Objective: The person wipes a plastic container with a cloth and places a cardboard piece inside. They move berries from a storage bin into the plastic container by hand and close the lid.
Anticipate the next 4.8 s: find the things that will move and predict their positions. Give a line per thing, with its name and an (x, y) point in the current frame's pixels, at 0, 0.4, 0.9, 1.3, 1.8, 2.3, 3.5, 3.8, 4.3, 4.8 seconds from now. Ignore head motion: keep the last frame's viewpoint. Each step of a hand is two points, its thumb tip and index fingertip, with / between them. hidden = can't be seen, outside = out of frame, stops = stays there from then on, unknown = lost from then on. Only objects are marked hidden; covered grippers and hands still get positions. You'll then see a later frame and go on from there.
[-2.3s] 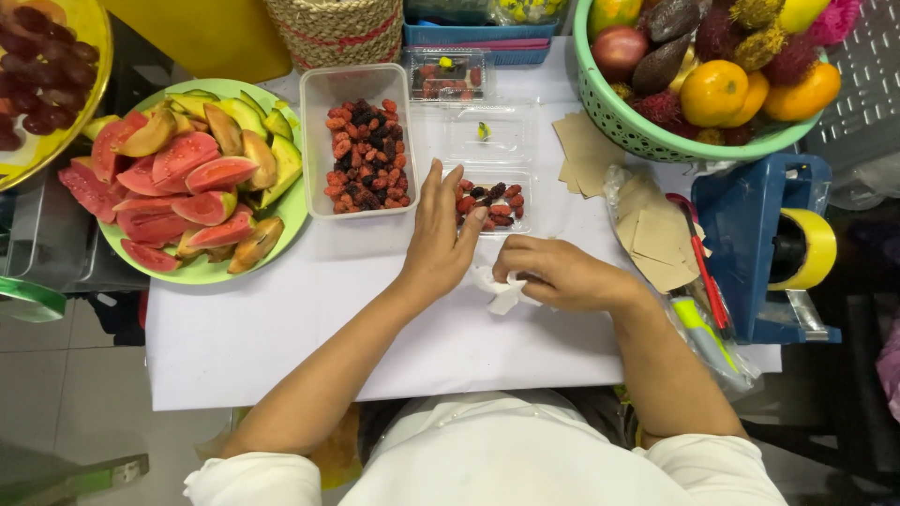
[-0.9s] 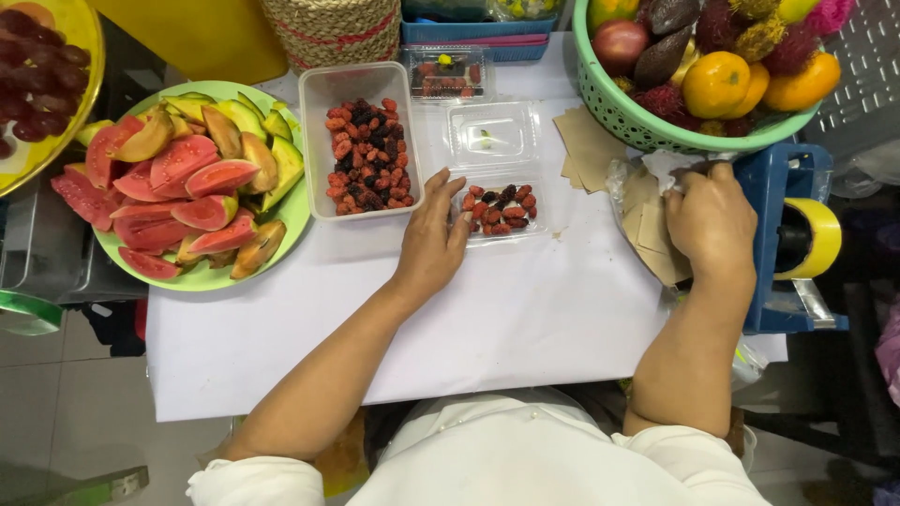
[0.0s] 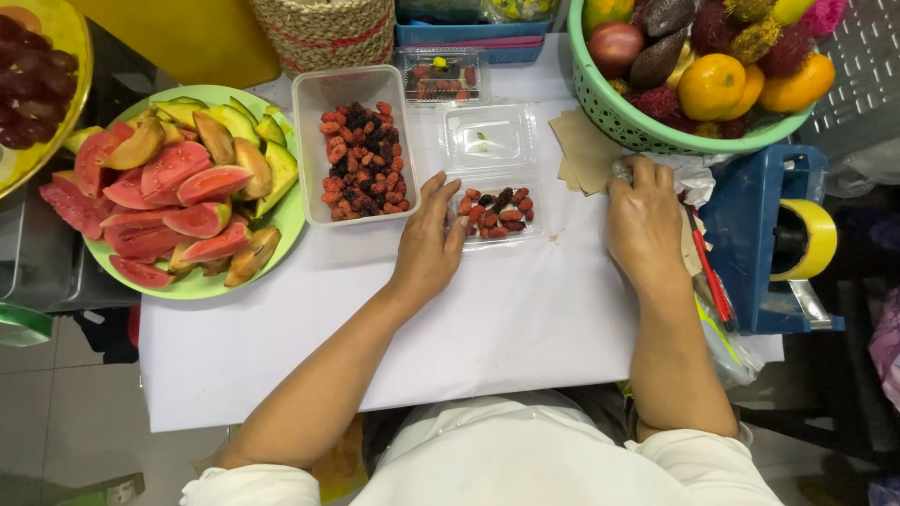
small clear clamshell box of berries: (494, 193) (493, 193) (493, 192) (493, 192) (494, 192) (494, 198) (502, 210) (504, 215) (506, 236) (510, 241)
plastic bag of cardboard pieces: (672, 232) (673, 235) (648, 219) (655, 225) (656, 223) hidden (655, 229) stops
left hand: (461, 220)/(458, 185) (459, 220)/(458, 182) (452, 219)/(456, 182) (455, 221)/(458, 182) (454, 222)/(457, 182) (455, 227)/(458, 183) (458, 229)/(446, 176) (459, 229)/(443, 176) (502, 246)/(464, 167) (504, 259)/(498, 223)
right hand: (616, 206)/(613, 192) (615, 193)/(612, 176) (681, 178)/(681, 178) (697, 227)/(706, 226) (720, 234)/(712, 226) (605, 193)/(605, 177) (554, 157)/(555, 131) (560, 150)/(562, 130) (568, 159)/(550, 154) (710, 180)/(731, 169)

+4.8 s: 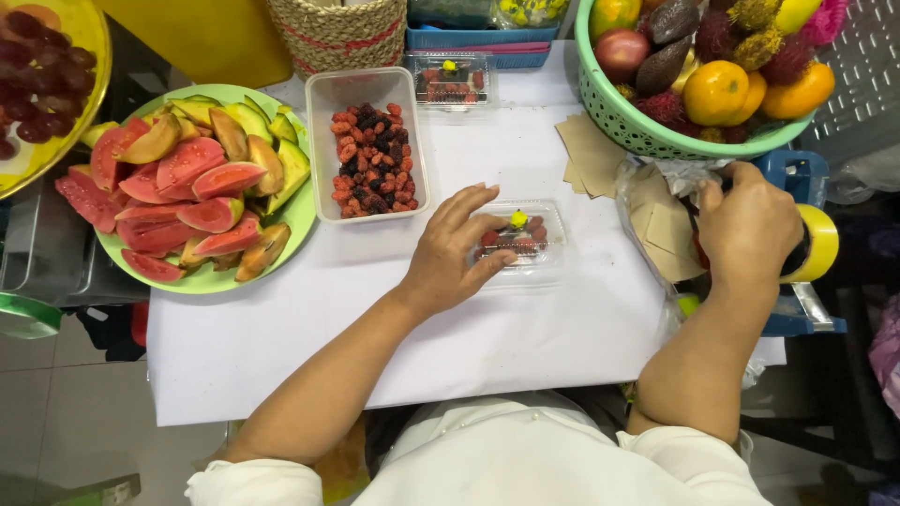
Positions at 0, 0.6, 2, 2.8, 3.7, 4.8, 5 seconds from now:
small clear clamshell box of berries: (517, 239) (520, 237) (506, 247) (504, 249) (520, 237) (512, 233) (501, 217)
crumpled white tissue: (689, 179) (690, 175) (488, 214) (501, 239) (681, 183) (692, 180) (695, 180)
left hand: (512, 257)/(506, 221) (514, 256)/(508, 218) (472, 220)/(490, 232) (493, 229)/(509, 229) (512, 251)/(505, 226) (508, 271)/(508, 213) (504, 254)/(491, 195)
right hand: (713, 184)/(734, 173) (706, 176)/(724, 199) (534, 217)/(516, 209) (514, 228)/(512, 227) (703, 169)/(691, 162) (674, 168)/(673, 173) (603, 201)/(602, 205)

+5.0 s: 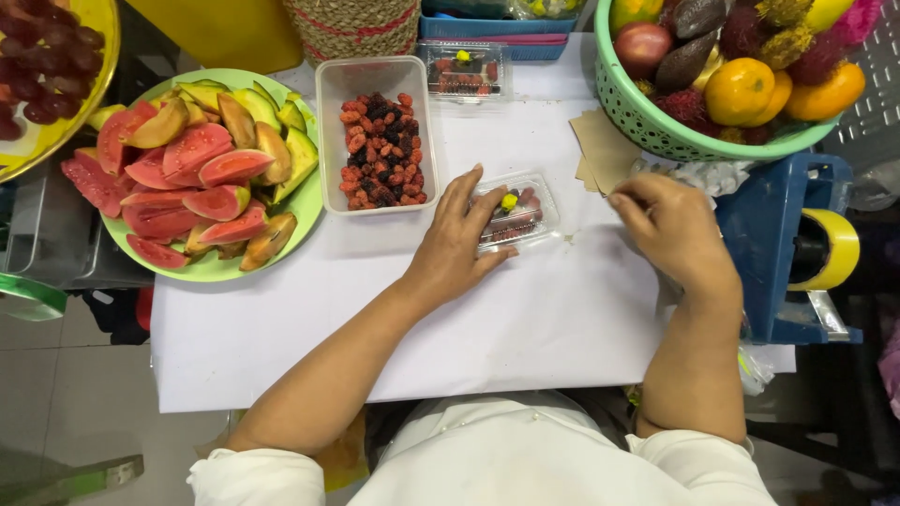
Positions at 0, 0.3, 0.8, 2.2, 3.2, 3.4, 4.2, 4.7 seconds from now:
right hand: (618, 199)/(616, 203) (566, 233)/(567, 234) (565, 224)/(561, 196) (552, 200)/(562, 154) (572, 179)/(570, 160) (573, 188)/(567, 173) (838, 313)/(831, 316) (829, 314)/(826, 314)

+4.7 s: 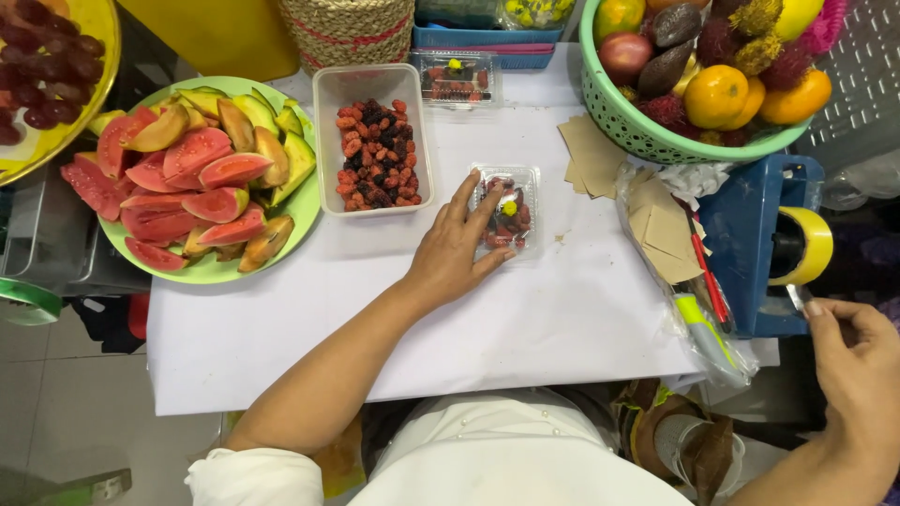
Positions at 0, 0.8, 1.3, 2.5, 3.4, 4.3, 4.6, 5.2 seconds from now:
strip of clear tape: (796, 297) (809, 295) (812, 305) stops
right hand: (814, 303)/(811, 304) (832, 308)/(834, 307) (835, 326)/(841, 321) (826, 331)/(852, 334) (813, 334)/(829, 341) (808, 336)/(836, 342) stops

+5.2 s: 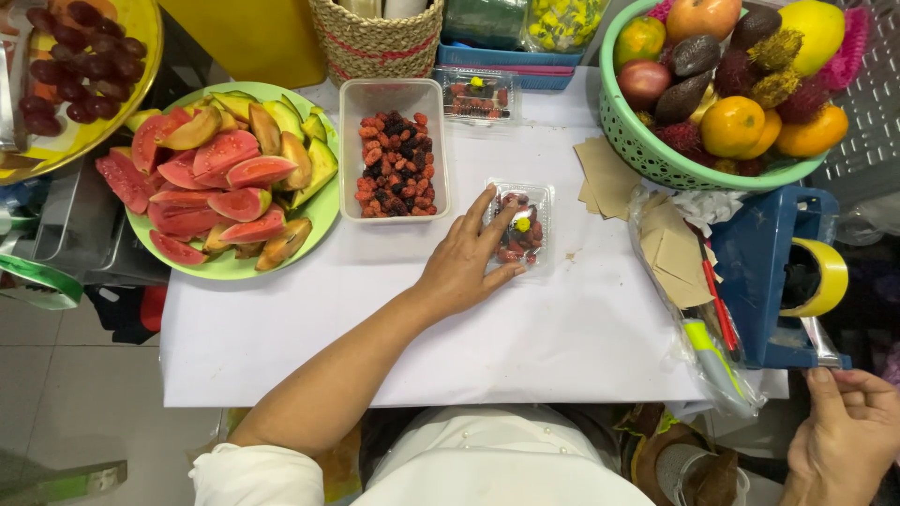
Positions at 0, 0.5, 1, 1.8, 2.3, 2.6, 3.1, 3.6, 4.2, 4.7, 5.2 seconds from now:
strip of clear tape: (818, 340) (819, 341) (819, 341) (818, 340) (818, 341) (816, 340) (817, 341) hidden hidden hidden (551, 210)
right hand: (815, 366)/(846, 377) (817, 368)/(846, 376) (820, 368)/(846, 375) (815, 367)/(842, 375) (817, 368)/(837, 378) (813, 367)/(838, 379) (812, 365)/(843, 376) (895, 390)/(885, 382) (609, 193)/(617, 192) (568, 197)/(572, 189) (555, 208)/(556, 200)

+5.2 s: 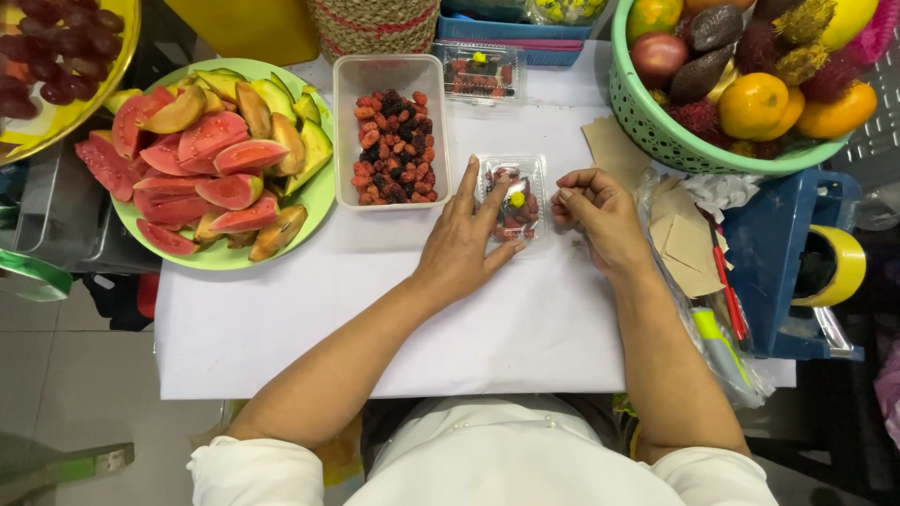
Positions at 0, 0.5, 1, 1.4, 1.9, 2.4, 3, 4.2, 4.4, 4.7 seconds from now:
left hand: (521, 241)/(507, 175) (521, 243)/(508, 177) (522, 243)/(507, 178) (523, 245)/(508, 177) (526, 249)/(511, 177) (511, 222)/(468, 161) (515, 233)/(489, 163) (512, 236)/(489, 168) stops
right hand: (561, 192)/(562, 183) (565, 193)/(558, 185) (566, 194)/(557, 186) (558, 197)/(558, 189) (551, 200)/(557, 193) (563, 186)/(574, 177) (554, 193)/(563, 182) (556, 191)/(554, 192) (556, 192)/(555, 195) (553, 193)/(553, 199)

